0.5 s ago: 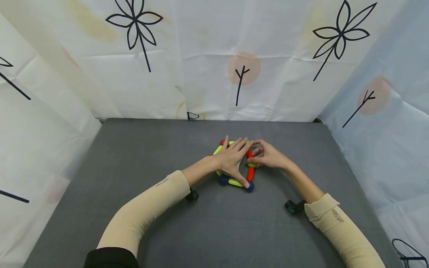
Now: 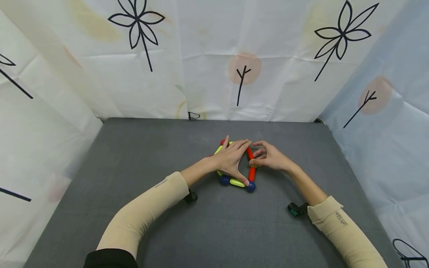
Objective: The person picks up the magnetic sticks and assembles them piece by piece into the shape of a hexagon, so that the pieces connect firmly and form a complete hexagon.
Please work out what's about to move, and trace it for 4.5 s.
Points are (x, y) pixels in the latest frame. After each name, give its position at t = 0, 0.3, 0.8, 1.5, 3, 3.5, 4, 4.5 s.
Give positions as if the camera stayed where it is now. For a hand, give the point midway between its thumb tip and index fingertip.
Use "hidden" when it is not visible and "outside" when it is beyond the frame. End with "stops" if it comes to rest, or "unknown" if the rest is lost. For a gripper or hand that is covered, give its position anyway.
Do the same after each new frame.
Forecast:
left hand: (250, 162) (247, 161) (227, 148) (227, 151) (218, 146) (225, 141) (217, 149) (209, 154)

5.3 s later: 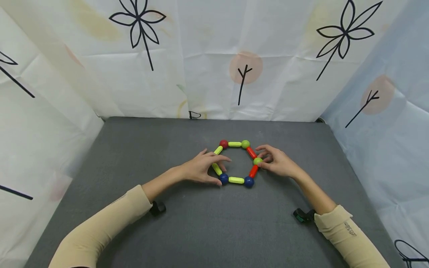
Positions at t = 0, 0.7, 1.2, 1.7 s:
left hand: (225, 172) (225, 174) (210, 154) (209, 154)

